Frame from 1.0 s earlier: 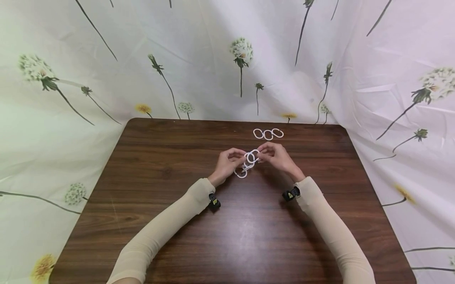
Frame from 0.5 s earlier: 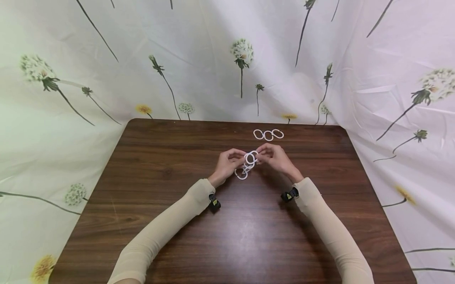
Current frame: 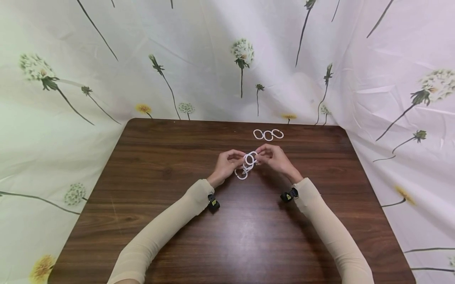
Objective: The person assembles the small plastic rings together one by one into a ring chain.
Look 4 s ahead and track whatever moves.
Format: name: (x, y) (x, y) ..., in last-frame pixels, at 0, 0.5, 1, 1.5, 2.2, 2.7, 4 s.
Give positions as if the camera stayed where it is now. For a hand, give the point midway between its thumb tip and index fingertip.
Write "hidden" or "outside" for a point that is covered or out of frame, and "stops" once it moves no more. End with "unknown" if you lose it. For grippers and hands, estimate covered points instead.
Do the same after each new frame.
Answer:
white plastic ring chain: (245, 167) (245, 168) (244, 168) (245, 169) (249, 168) (252, 168) (254, 168)
left hand: (236, 158) (236, 159) (236, 160) (238, 160) (241, 160) (244, 159) (246, 161)
right hand: (247, 155) (245, 157) (245, 158) (249, 154) (252, 154) (254, 155) (256, 147)

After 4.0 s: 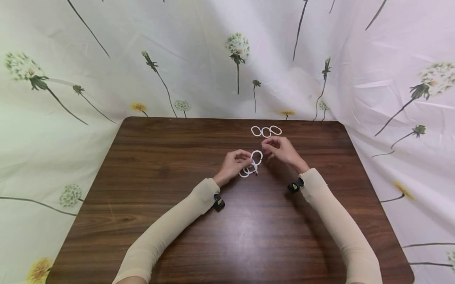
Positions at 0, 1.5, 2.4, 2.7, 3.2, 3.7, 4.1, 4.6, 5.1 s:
white plastic ring: (276, 130) (275, 130) (274, 130) (275, 133) (279, 140) (281, 146) (278, 149) (270, 150) (264, 148)
right hand: (253, 145) (266, 129) (265, 128) (265, 131) (267, 137) (269, 139) (267, 142) (263, 146) (259, 145)

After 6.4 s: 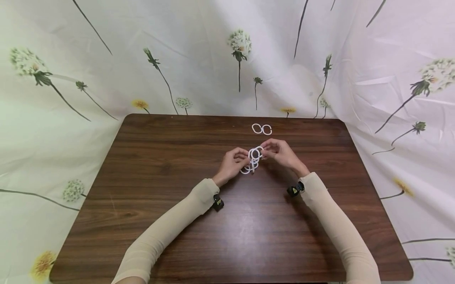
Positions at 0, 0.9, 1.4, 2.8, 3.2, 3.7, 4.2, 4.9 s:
white plastic ring: (257, 152) (257, 153) (254, 153) (256, 151) (255, 151) (253, 152) (250, 152) (248, 151)
right hand: (253, 150) (250, 150) (249, 151) (250, 146) (247, 147) (248, 142) (253, 135) (258, 130)

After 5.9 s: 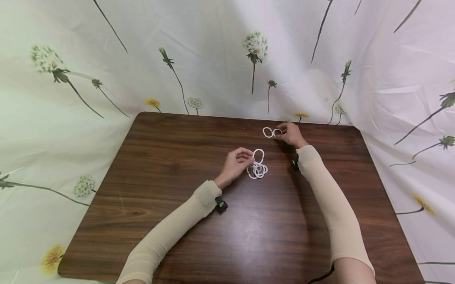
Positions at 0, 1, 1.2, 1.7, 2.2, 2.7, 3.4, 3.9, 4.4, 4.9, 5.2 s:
white plastic ring: (277, 134) (280, 139) (281, 143) (281, 146) (279, 144) (273, 146) (268, 151) (264, 153) (264, 154) (260, 153) (263, 150)
right hand: (267, 132) (269, 137) (271, 139) (276, 142) (273, 140) (268, 142) (262, 147) (258, 149) (255, 150) (254, 149) (257, 146)

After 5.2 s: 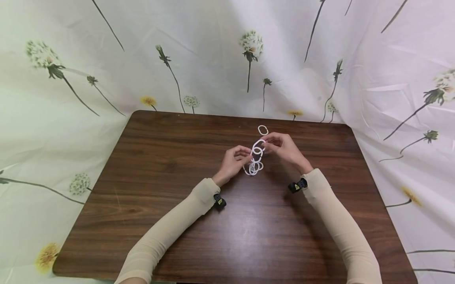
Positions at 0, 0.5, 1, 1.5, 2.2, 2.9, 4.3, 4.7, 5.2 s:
right hand: (253, 143) (255, 141) (254, 143) (252, 144) (249, 142) (254, 131) stops

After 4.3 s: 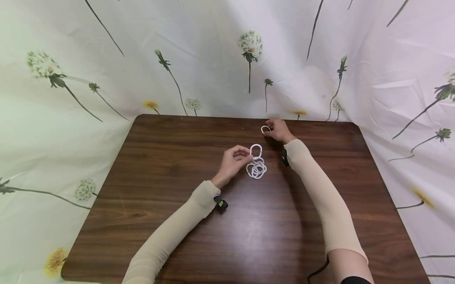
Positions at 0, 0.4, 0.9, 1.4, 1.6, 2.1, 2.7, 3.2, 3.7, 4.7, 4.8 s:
white plastic ring: (266, 130) (265, 130) (265, 131) (267, 135) (269, 136) (272, 138) (273, 137) (270, 136) (263, 144) (261, 148) (261, 147)
right hand: (256, 128) (256, 130) (256, 131) (257, 134) (257, 134) (265, 134) (268, 133) (264, 133) (257, 140) stops

